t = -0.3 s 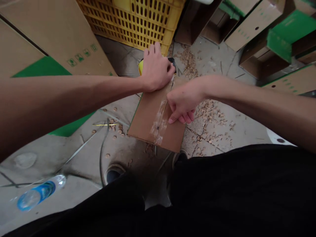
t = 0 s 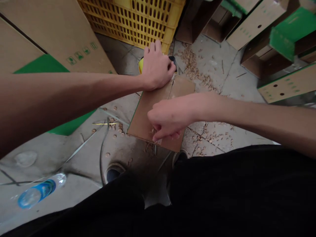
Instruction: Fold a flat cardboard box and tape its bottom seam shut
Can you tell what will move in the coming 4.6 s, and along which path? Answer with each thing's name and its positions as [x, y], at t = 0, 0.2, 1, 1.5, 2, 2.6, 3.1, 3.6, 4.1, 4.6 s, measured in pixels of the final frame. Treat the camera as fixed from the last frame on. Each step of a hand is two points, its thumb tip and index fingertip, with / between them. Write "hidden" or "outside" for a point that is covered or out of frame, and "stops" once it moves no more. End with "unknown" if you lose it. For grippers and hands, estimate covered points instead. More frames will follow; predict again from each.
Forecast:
right hand: [140, 130]/[164, 136] [156, 133]/[172, 130] [160, 119]/[173, 116] [165, 104]/[176, 102] [165, 100]/[175, 100] [158, 114]/[171, 114] [156, 124]/[170, 123] [159, 116]/[170, 116] [164, 99]/[176, 99] [163, 103]/[175, 103]

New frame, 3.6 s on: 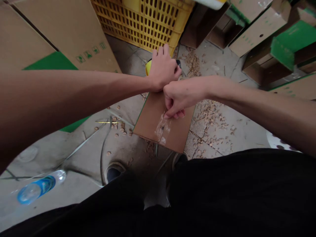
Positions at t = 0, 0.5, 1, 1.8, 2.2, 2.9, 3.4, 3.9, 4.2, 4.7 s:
right hand: [164, 117]/[175, 117] [170, 101]/[181, 102] [168, 104]/[180, 105] [169, 108]/[178, 108] [167, 111]/[177, 111] [166, 117]/[178, 115] [168, 113]/[176, 114] [171, 108]/[178, 107] [160, 125]/[169, 123] [164, 114]/[174, 114]

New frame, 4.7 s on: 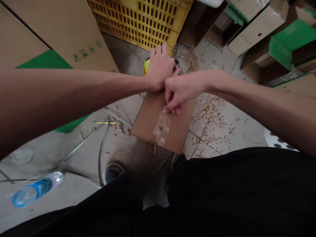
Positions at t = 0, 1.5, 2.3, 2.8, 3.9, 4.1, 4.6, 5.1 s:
left hand: [176, 65]/[170, 64] [176, 65]/[170, 64] [177, 64]/[174, 67] [177, 64]/[173, 66] [178, 65]/[177, 71] [178, 64]/[174, 68] [176, 64]/[171, 66] [175, 64]/[171, 66]
right hand: [162, 114]/[172, 113] [161, 114]/[171, 114] [165, 105]/[173, 106] [167, 102]/[175, 103] [165, 99]/[176, 104] [165, 104]/[176, 103] [168, 101]/[174, 102] [170, 102]/[174, 101]

